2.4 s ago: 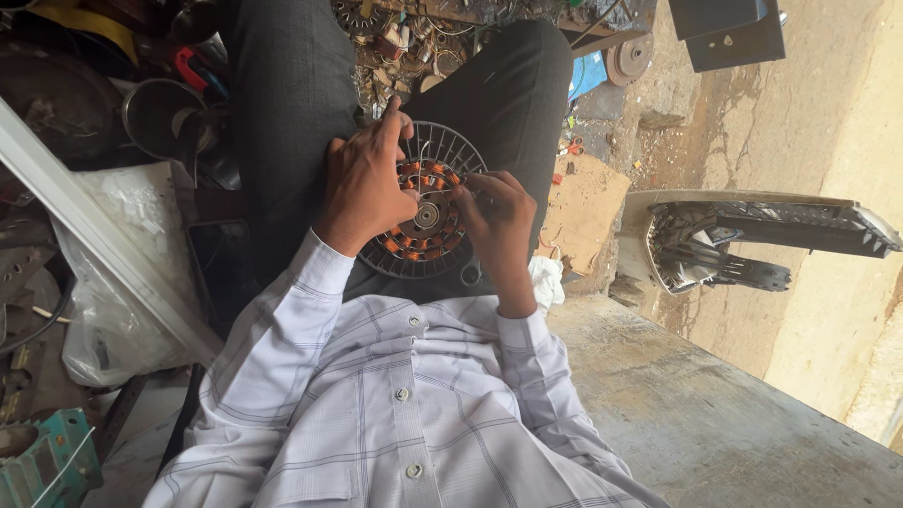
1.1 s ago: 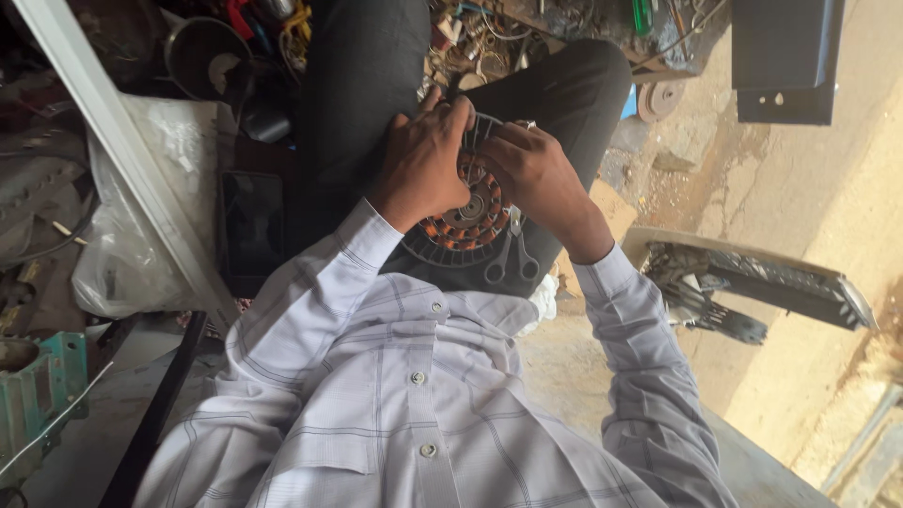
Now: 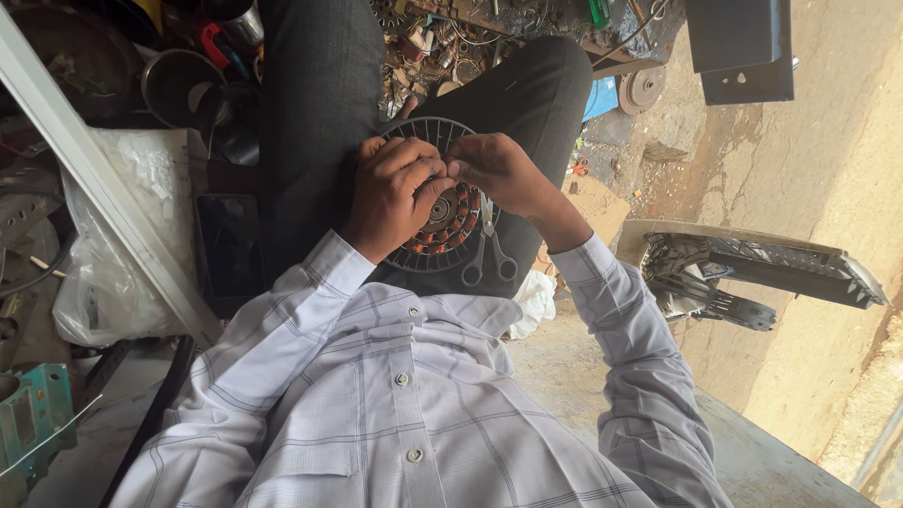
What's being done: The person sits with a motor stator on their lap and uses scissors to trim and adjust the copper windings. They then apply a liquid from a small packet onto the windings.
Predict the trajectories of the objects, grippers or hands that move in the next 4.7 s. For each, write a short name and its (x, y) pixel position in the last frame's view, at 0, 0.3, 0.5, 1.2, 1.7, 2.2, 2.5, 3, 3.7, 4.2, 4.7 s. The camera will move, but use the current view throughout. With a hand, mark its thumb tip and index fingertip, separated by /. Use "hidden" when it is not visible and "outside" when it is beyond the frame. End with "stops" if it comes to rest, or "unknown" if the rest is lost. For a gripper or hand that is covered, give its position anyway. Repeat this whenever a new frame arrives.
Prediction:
metal scissors with grey handles: (488, 240) (488, 240) (488, 240) (488, 240) (488, 240) (512, 232) (517, 227) (517, 228) (494, 215) (486, 212) (486, 217)
round motor stator with copper windings: (435, 200) (432, 201) (433, 199) (437, 197) (441, 196) (440, 193) (442, 191) (450, 185) (438, 188) (431, 194) (431, 193)
left hand: (450, 179)/(441, 176) (439, 173)/(435, 169) (415, 203)/(414, 202) (409, 217)/(387, 171) (423, 247)/(455, 148) (420, 184)/(413, 183) (426, 171)/(415, 172) (428, 174)/(419, 181) (416, 192)/(411, 199) (402, 200)/(413, 202) (410, 196)/(417, 202)
right hand: (446, 170)/(446, 172) (442, 167)/(448, 173) (458, 169)/(456, 164) (421, 189)/(419, 195) (508, 254)/(510, 233) (485, 273)/(500, 248) (497, 282)/(506, 255) (516, 298)/(488, 290) (491, 281)/(474, 263) stops

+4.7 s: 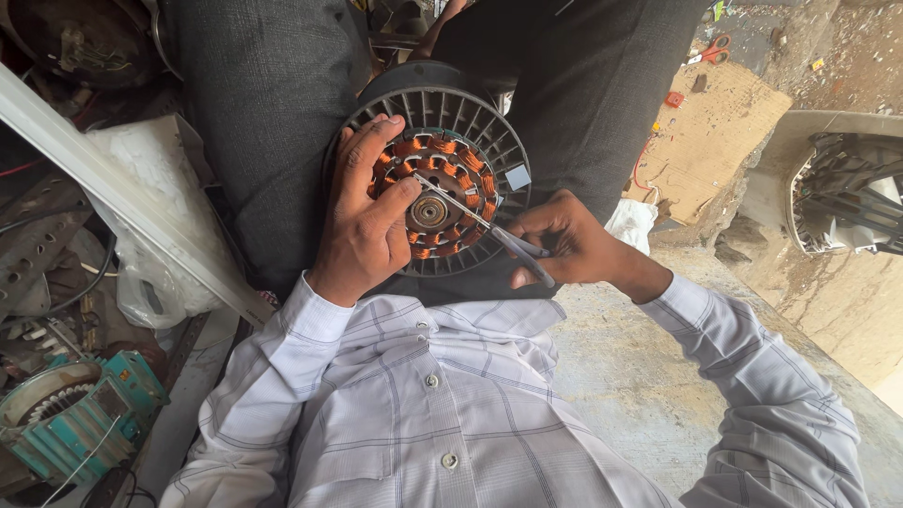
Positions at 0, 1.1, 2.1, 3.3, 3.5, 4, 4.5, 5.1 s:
metal scissors with grey handles: (494, 230) (499, 237) (522, 192) (501, 188) (501, 188) (501, 188) (524, 192) (507, 264)
thin red lead wire: hidden hidden hidden (465, 226) (439, 280) hidden hidden hidden
left hand: (406, 191)/(418, 196) (405, 194)/(416, 194) (99, 177)/(39, 151) (426, 288)/(397, 232) (428, 255)/(419, 218) (451, 265)/(450, 229) (465, 237)/(476, 228) (492, 256)/(492, 237)
right hand: (511, 287)/(507, 256) (523, 290)/(507, 260) (513, 230)/(534, 225) (438, 249)/(437, 230) (432, 286)/(435, 277) (615, 273)/(609, 265) (520, 228)/(541, 201) (481, 319)/(523, 257)

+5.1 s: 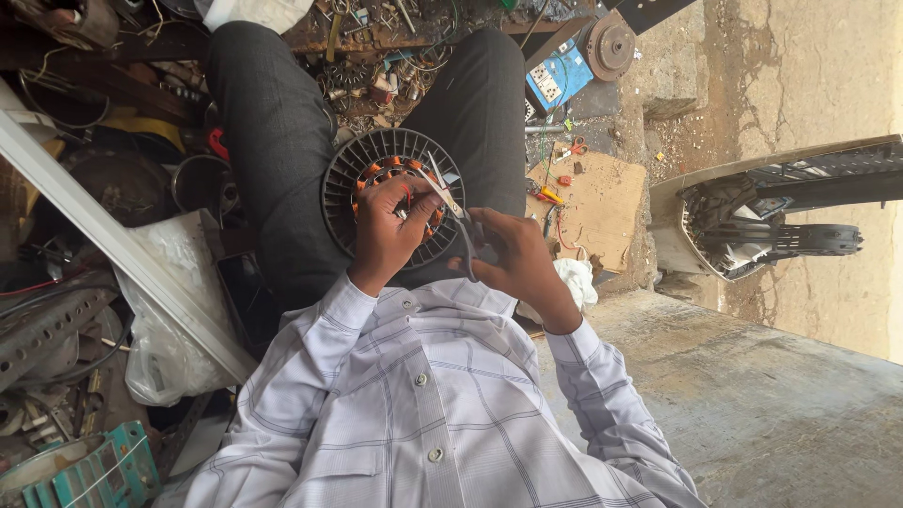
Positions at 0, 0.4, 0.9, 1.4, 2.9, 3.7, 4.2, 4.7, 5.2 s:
metal scissors with grey handles: (456, 210) (457, 215) (452, 205) (453, 207) (449, 201) (449, 201) (459, 201) (455, 234) (455, 234)
left hand: (442, 194)/(441, 190) (441, 192)/(439, 191) (440, 191)/(436, 190) (433, 188)/(433, 194) (430, 186)/(435, 189) (426, 188)/(434, 190) (421, 173)/(432, 178) (433, 189)/(442, 186) (434, 190)/(442, 189)
right hand: (451, 266)/(468, 215) (449, 273)/(461, 224) (447, 259)/(461, 202) (449, 250)/(462, 208) (442, 255)/(458, 196) (439, 259)/(458, 194) (458, 246)/(480, 217) (445, 192)/(443, 179) (448, 191)/(450, 185)

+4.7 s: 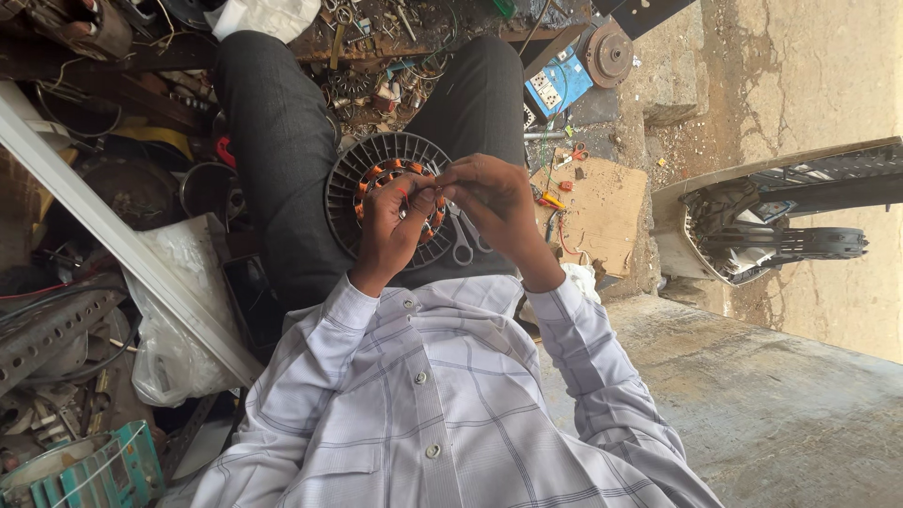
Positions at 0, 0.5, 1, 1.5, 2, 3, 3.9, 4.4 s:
metal scissors with grey handles: (461, 233) (461, 233) (461, 233) (461, 233) (461, 233) (461, 233) (454, 209) (469, 219)
left hand: (433, 189)/(442, 187) (434, 190)/(442, 190) (435, 191)/(441, 197) (436, 190)/(442, 194) (439, 193)/(443, 190) (438, 196)/(419, 152) (420, 194)/(397, 158) (437, 185)/(415, 145)
right hand: (445, 192)/(442, 179) (447, 191)/(449, 185) (525, 172)/(538, 141) (446, 200)/(450, 188) (445, 194)/(445, 183) (441, 209)/(439, 197) (469, 242)/(475, 217) (470, 272)/(480, 226)

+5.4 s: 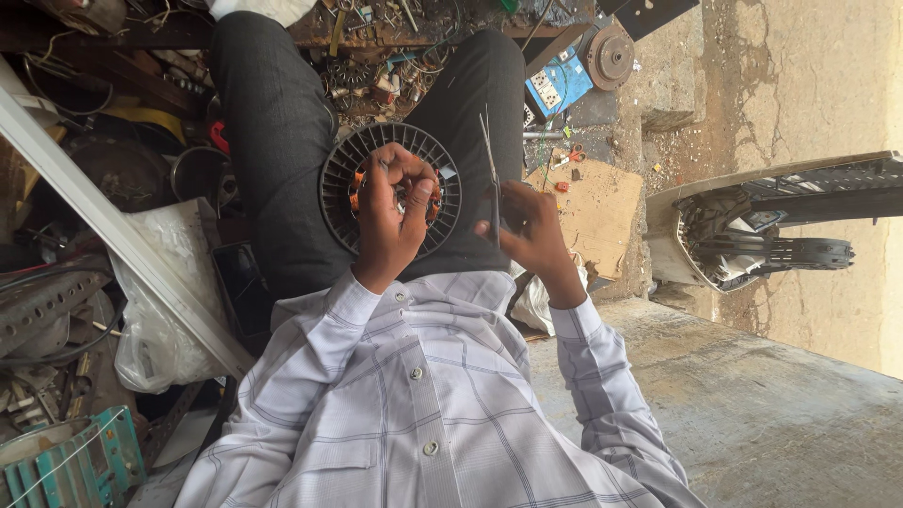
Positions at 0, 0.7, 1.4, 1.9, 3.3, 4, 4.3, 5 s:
metal scissors with grey handles: (494, 183) (484, 198) (441, 221) (440, 208) (443, 198) (437, 193) (442, 191) (461, 197)
left hand: (430, 177)/(415, 159) (234, 135)/(151, 102) (416, 185)/(412, 183) (424, 188)/(421, 185) (422, 182)/(424, 182) (420, 185)/(424, 183) (414, 181)/(422, 177) (157, 138)/(156, 126)
right hand: (474, 228)/(493, 193) (469, 243)/(489, 212) (433, 272)/(453, 230) (437, 265)/(455, 218) (445, 229)/(462, 221) (447, 233)/(456, 179) (454, 220)/(456, 178) (457, 237)/(479, 217)

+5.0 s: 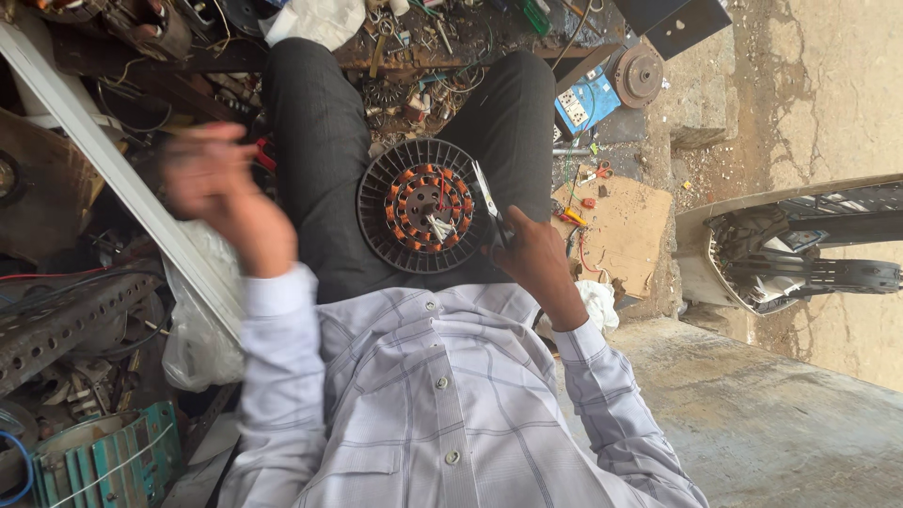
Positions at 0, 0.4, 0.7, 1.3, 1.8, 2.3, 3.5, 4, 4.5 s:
metal scissors with grey handles: (491, 210) (481, 219) (481, 220) (481, 223) (483, 227) (485, 232) hidden hidden hidden
left hand: (218, 152)/(217, 141) (157, 162)/(113, 140) (430, 193)/(438, 177) (386, 161)/(396, 161) (448, 209)/(450, 200) (429, 226)/(418, 194) outside outside outside
right hand: (486, 249)/(508, 230) (486, 259)/(500, 236) (479, 236)/(490, 218) (473, 234)/(480, 213) (449, 203)/(450, 196) (476, 267)/(490, 211) (391, 322)/(375, 293) (318, 422)/(337, 382) (306, 405)/(325, 382)

